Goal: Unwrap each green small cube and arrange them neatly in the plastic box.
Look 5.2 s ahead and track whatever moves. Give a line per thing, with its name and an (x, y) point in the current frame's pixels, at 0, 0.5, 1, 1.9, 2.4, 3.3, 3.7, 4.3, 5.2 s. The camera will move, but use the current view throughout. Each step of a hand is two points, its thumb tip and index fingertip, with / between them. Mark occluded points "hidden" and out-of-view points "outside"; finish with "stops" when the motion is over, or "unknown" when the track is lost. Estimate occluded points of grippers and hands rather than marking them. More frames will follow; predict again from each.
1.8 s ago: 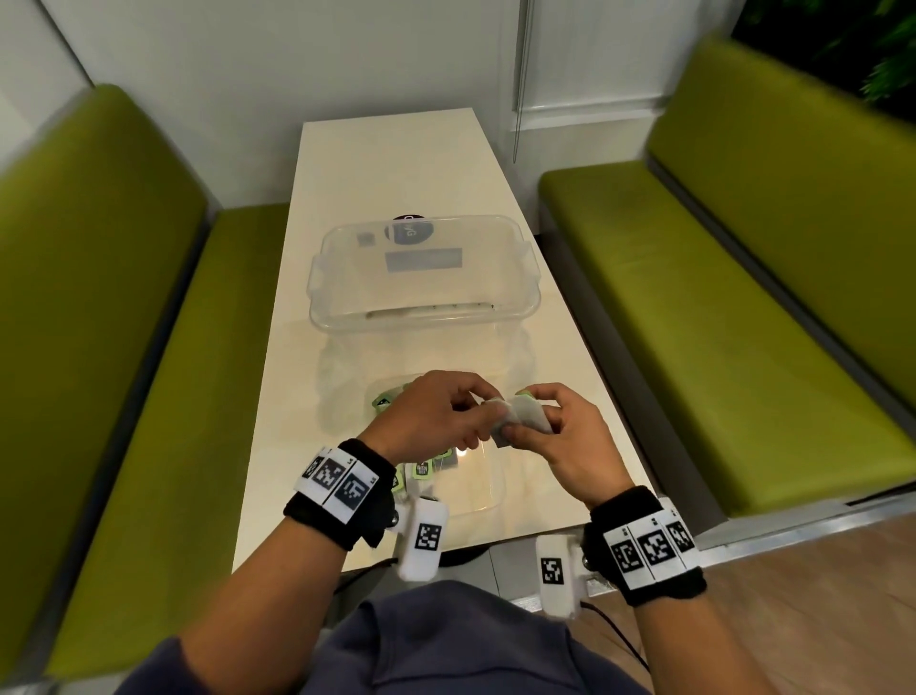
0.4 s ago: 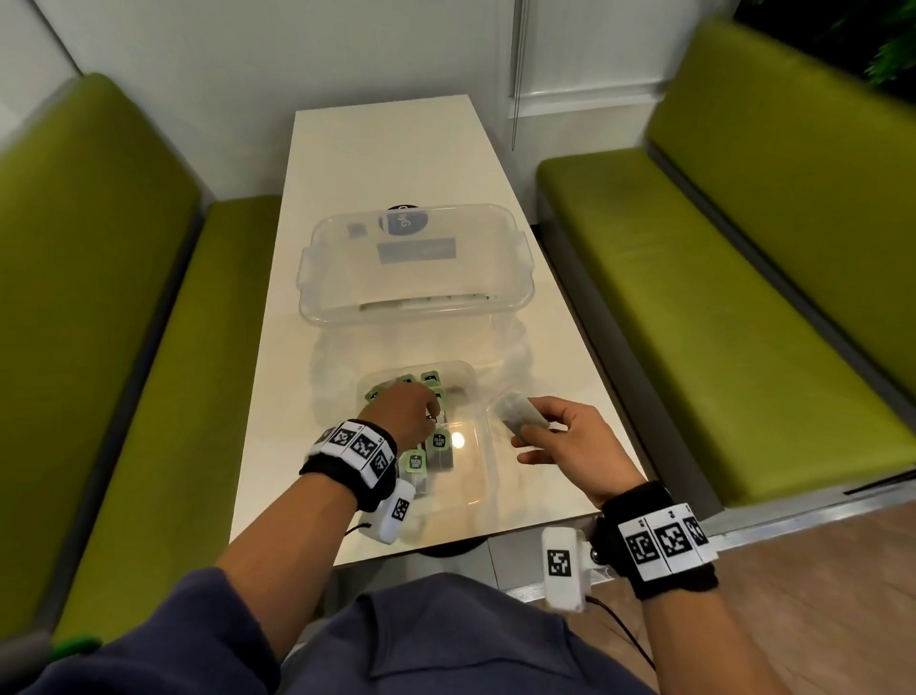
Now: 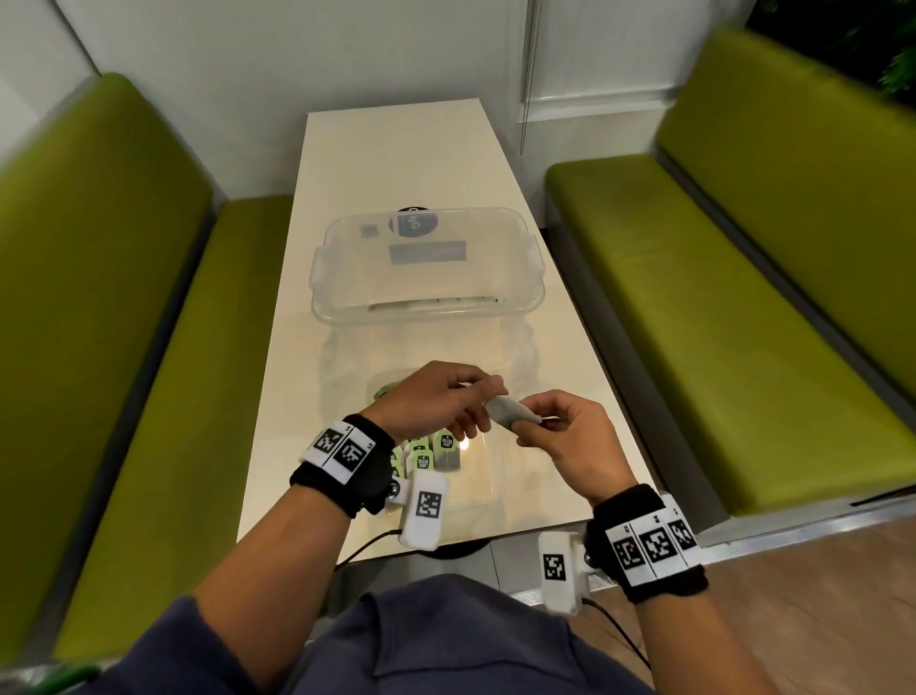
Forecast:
clear plastic bag: hidden hidden (539, 412) (539, 412) (541, 407) (494, 403) (475, 396) (465, 404) (457, 404)
small green cube: (510, 411) (486, 414) hidden hidden hidden hidden hidden hidden hidden
left hand: (499, 380)/(504, 400) (471, 410)/(474, 392) (447, 453)/(463, 450) (404, 404)/(410, 407) (395, 441)/(403, 437) (447, 412)/(453, 381) (426, 409)/(446, 399) (457, 417)/(442, 408) (482, 409)/(481, 397)
right hand: (516, 427)/(518, 414) (526, 437)/(511, 410) (502, 465)/(503, 443) (536, 452)/(574, 388) (554, 422)/(566, 416) (514, 446)/(524, 390) (513, 418)/(517, 392) (513, 436)/(510, 399) (492, 425)/(496, 402)

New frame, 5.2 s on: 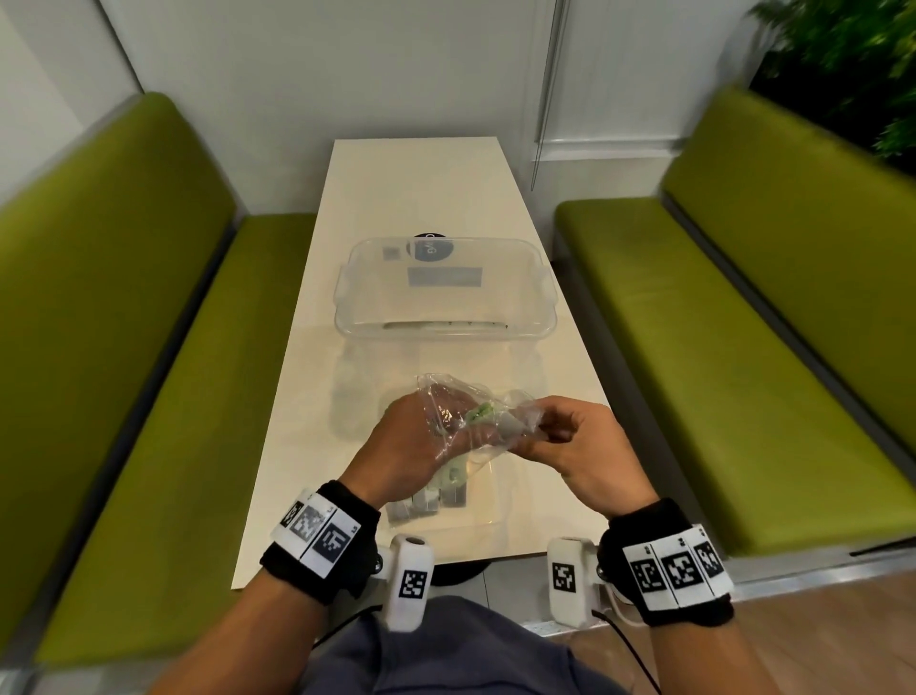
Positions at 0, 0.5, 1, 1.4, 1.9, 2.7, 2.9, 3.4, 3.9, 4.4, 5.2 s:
clear plastic bag: (479, 418) (510, 405) (563, 409) (531, 420) stops
small green cube: hidden hidden hidden hidden hidden (498, 429) (511, 422) (519, 434) (518, 422) (513, 425) (506, 428)
left hand: (501, 425)/(499, 415) (456, 395)/(458, 410) (409, 370)/(407, 389) (407, 397)/(407, 409) (456, 426)/(462, 414) (447, 414)/(474, 390) (493, 425)/(485, 407) (502, 423)/(500, 402) (509, 431)/(505, 419) (498, 416)/(504, 408) (494, 405)/(515, 395)
right hand: (507, 443)/(512, 422) (551, 422)/(556, 424) (590, 434)/(595, 437) (551, 447)/(563, 463) (559, 377)/(550, 394) (505, 438)/(489, 431) (512, 431)/(504, 421) (513, 441)/(517, 433) (513, 439)/(510, 411) (514, 435)/(505, 423) (522, 407)/(511, 427)

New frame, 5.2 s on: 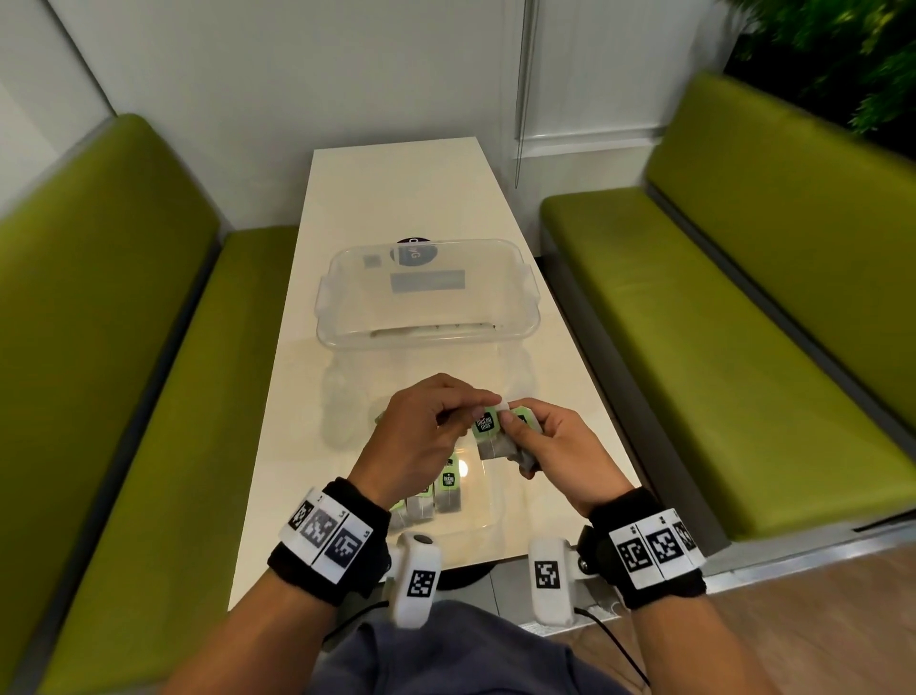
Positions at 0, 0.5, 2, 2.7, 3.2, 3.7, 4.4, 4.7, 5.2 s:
small green cube: (490, 431) (495, 439) hidden (462, 412) hidden hidden hidden hidden hidden
small green cube: hidden hidden hidden (533, 445) (521, 426) (517, 419) (522, 422) (523, 424) (508, 417)
small green cube: (524, 426) (528, 428) (578, 438) (550, 432) (541, 424) (551, 424) (562, 419) stops
left hand: (476, 409)/(497, 398) (487, 419)/(495, 409) (463, 396)/(470, 400) (454, 392)/(461, 391) (508, 418)/(510, 419) (501, 405)/(506, 412) (509, 419)/(512, 421) (510, 409)/(518, 409) (499, 405)/(496, 407)
right hand: (504, 409)/(496, 429) (502, 414)/(493, 434) (555, 426)/(552, 434) (535, 451)/(525, 430) (518, 434)/(516, 422) (528, 431)/(529, 418) (534, 423)/(533, 417) (529, 429)/(536, 416) (526, 427)/(539, 419)

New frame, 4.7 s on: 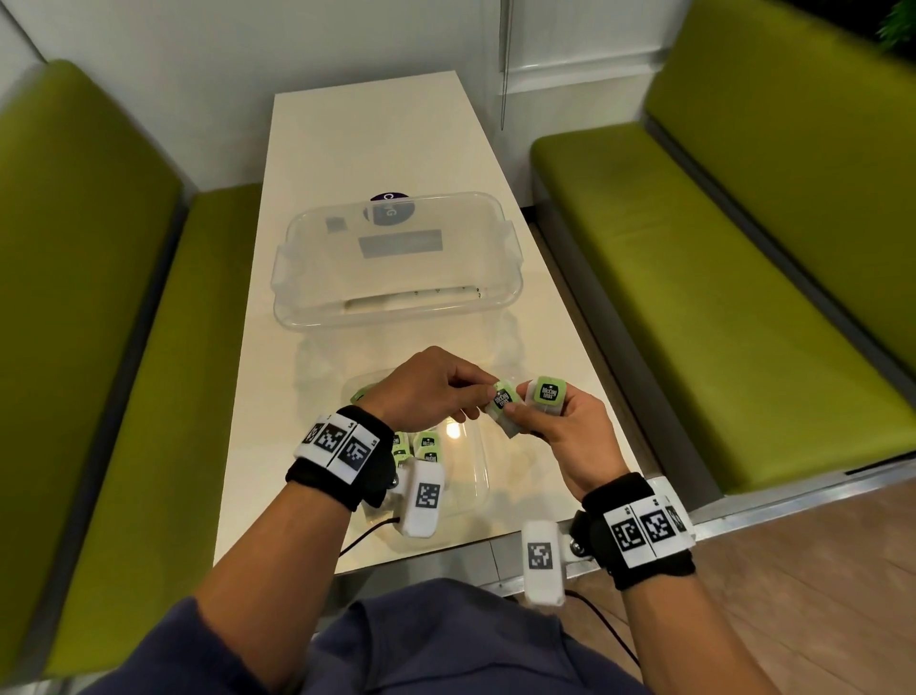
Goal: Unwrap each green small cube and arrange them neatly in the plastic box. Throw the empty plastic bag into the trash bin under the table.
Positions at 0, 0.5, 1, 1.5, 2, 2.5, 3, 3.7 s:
small green cube: (504, 404) (488, 397) (450, 399) (449, 393) stops
small green cube: (548, 396) (548, 399) (549, 410) (538, 422) (507, 409) (445, 389) (449, 408) (448, 411)
left hand: (489, 389)/(498, 388) (477, 385)/(474, 386) (436, 386)/(444, 390) (434, 379)/(447, 375) (494, 399)/(499, 393) (433, 376)/(435, 377) (434, 394)/(444, 392) (390, 513)/(389, 520)
right hand: (510, 410)/(518, 395) (507, 407)/(521, 398) (524, 407)/(524, 408) (532, 446)/(518, 425) (508, 428)/(494, 414) (483, 452)/(490, 425) (484, 466)/(482, 433) (514, 426)/(527, 371)

